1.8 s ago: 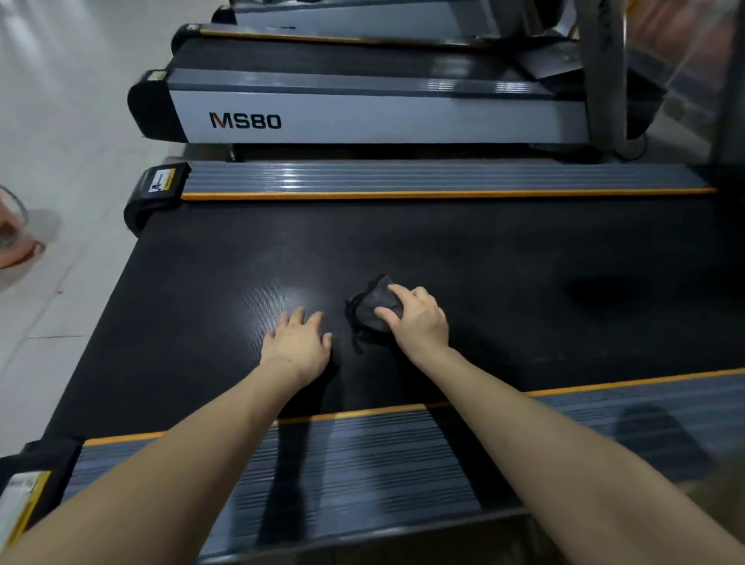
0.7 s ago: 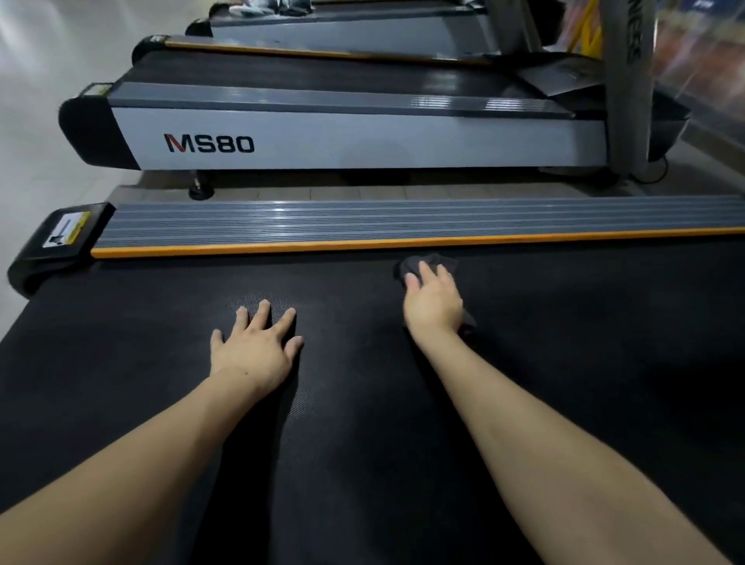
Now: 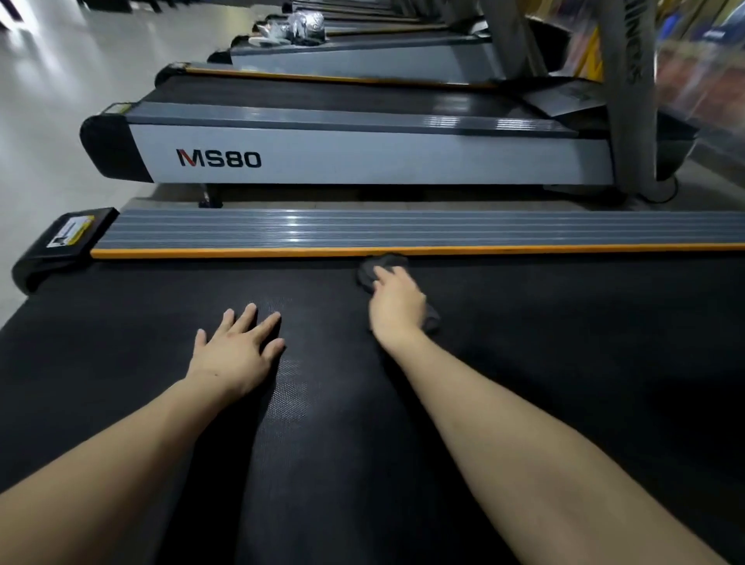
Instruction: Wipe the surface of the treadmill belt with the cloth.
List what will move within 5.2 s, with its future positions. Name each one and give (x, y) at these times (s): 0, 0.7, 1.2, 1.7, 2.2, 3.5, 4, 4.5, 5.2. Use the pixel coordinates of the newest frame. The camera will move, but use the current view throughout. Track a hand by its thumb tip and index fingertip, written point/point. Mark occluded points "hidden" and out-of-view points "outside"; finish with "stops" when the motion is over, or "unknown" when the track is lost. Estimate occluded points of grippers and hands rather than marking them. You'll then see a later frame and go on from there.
dark gray cleaning cloth: (388, 280) (330, 282) (414, 283) (373, 282) (260, 305) (277, 324) (440, 326) (445, 342) (265, 348)
left hand: (281, 335)/(277, 309) (257, 344)/(240, 319) (251, 355)/(233, 321) (248, 354)/(231, 322) (252, 377)/(230, 346) (256, 398)/(227, 349) (256, 429)/(237, 398) (244, 475)/(210, 400) (240, 473)/(204, 400)
right hand: (381, 284)/(375, 275) (324, 286)/(319, 284) (416, 287)/(413, 272) (382, 289)/(371, 277) (261, 316)/(250, 299) (278, 340)/(271, 320) (431, 346)/(430, 320) (450, 354)/(444, 328) (283, 355)/(270, 333)

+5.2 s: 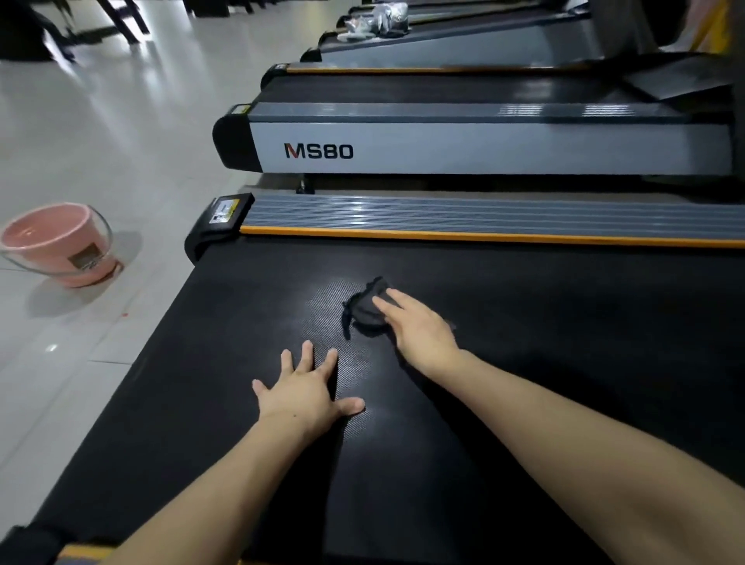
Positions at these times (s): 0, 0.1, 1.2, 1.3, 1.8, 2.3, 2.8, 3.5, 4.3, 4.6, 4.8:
dark gray cleaning cloth: (376, 311) (385, 280) (382, 325) (396, 273) (421, 309) (439, 322) (461, 342) (478, 363) (488, 350) (468, 415) (457, 326)
left hand: (365, 399)/(333, 344) (366, 399)/(334, 344) (364, 396)/(333, 344) (364, 396)/(333, 343) (365, 395)/(333, 342) (365, 395)/(334, 341) (366, 394)/(335, 340) (369, 394)/(339, 346) (367, 466)/(351, 409) (365, 470)/(351, 403) (346, 460)/(321, 384)
right hand: (390, 318)/(380, 299) (393, 287)/(384, 269) (390, 327)/(383, 317) (398, 273)/(393, 266) (429, 311)/(424, 302) (449, 326)/(442, 320) (470, 353)/(461, 346) (485, 363)/(488, 362) (486, 352)/(481, 326) (462, 422)/(455, 388) (452, 326)/(457, 304)

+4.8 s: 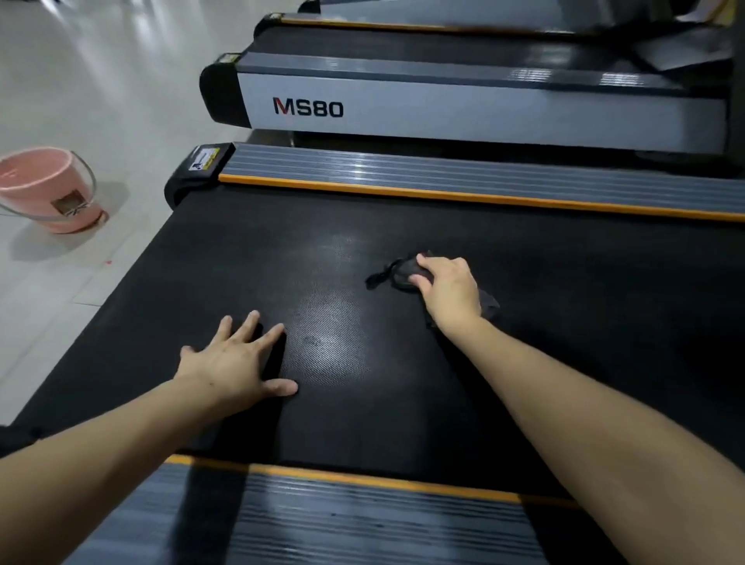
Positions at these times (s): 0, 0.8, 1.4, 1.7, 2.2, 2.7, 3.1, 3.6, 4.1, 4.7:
dark gray cleaning cloth: (419, 276) (368, 354) (347, 342) (350, 263) (338, 238) (319, 244) (317, 349) (341, 399) (391, 401) (439, 403)
left hand: (300, 384)/(284, 319) (293, 383)/(275, 320) (267, 373)/(249, 317) (267, 372)/(249, 318) (266, 370)/(249, 317) (267, 371)/(249, 318) (265, 373)/(251, 319) (261, 374)/(260, 349) (331, 398)/(324, 371) (327, 399)/(321, 370)
right hand: (414, 275)/(421, 255) (358, 368)/(359, 341) (337, 354)/(340, 331) (342, 265)/(353, 253) (333, 240)/(343, 229) (315, 248)/(323, 235) (310, 366)/(313, 345) (331, 416)/(334, 390) (387, 414)/(392, 390) (436, 417)/(440, 398)

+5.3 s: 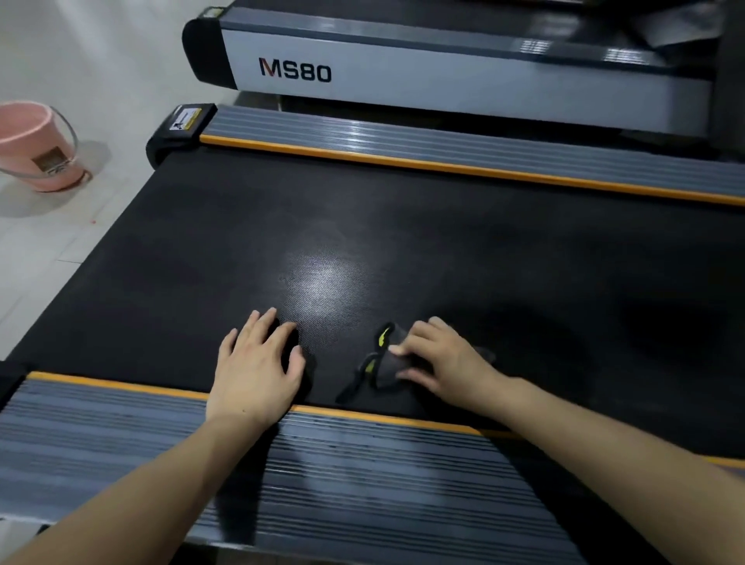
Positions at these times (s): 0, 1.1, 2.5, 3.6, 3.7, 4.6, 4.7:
dark gray cleaning cloth: (402, 359) (408, 386) (201, 356) (248, 203) (238, 214) (251, 204) (282, 179)
left hand: (294, 347)/(291, 326) (253, 375)/(259, 351) (136, 347)/(146, 334) (147, 255)/(156, 243) (151, 246)/(159, 232) (167, 228)/(166, 219) (168, 229)/(166, 217)
right hand: (396, 375)/(398, 357) (397, 391)/(392, 355) (189, 352)/(195, 330) (245, 200)/(248, 184) (235, 216)/(236, 201) (256, 203)/(250, 191) (284, 181)/(281, 171)

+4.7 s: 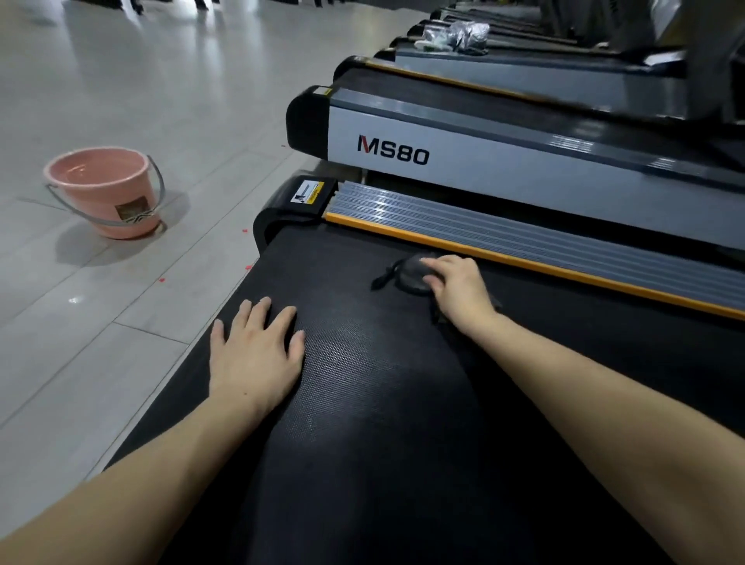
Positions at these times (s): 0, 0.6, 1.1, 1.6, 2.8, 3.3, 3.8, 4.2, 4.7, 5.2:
dark gray cleaning cloth: (423, 276) (356, 255) (371, 254) (323, 273) (332, 257) (360, 272) (363, 288) (378, 280) (328, 283) (307, 271)
left hand: (299, 331)/(292, 310) (297, 332)/(293, 309) (299, 334)/(294, 310) (251, 332)/(252, 317) (247, 328)/(246, 319) (250, 331)/(248, 321) (256, 341)/(255, 322) (250, 349)/(254, 327) (211, 352)/(224, 328) (198, 357)/(207, 335)
right hand: (427, 279)/(422, 266) (362, 250)/(357, 242) (375, 248)/(371, 237) (327, 268)/(319, 255) (338, 259)/(333, 245) (368, 275)/(362, 259) (370, 292)/(364, 275) (387, 281)/(383, 263) (330, 279)/(324, 263) (308, 268)/(307, 255)

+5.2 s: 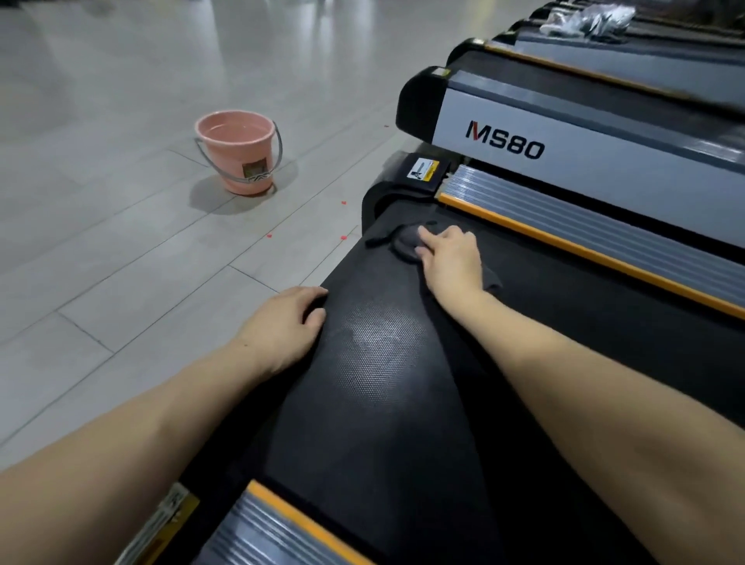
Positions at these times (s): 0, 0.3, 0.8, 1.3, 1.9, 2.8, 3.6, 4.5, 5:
dark gray cleaning cloth: (419, 246) (376, 277) (337, 287) (385, 313) (463, 319) (435, 509) (367, 415) (313, 357) (287, 400)
left hand: (320, 304)/(326, 288) (310, 290)/(314, 277) (281, 284)/(286, 275) (321, 309)/(325, 300) (344, 342)/(348, 325) (334, 467)/(324, 432) (266, 451)/(251, 427) (261, 398)/(252, 368) (179, 401)/(186, 400)
right hand: (421, 243)/(420, 230) (380, 277)/(374, 259) (343, 288)/(336, 270) (393, 314)/(384, 294) (469, 321)/(464, 301) (441, 524)/(419, 489) (373, 414)/(360, 391) (321, 362)/(311, 337) (295, 402)/(281, 374)

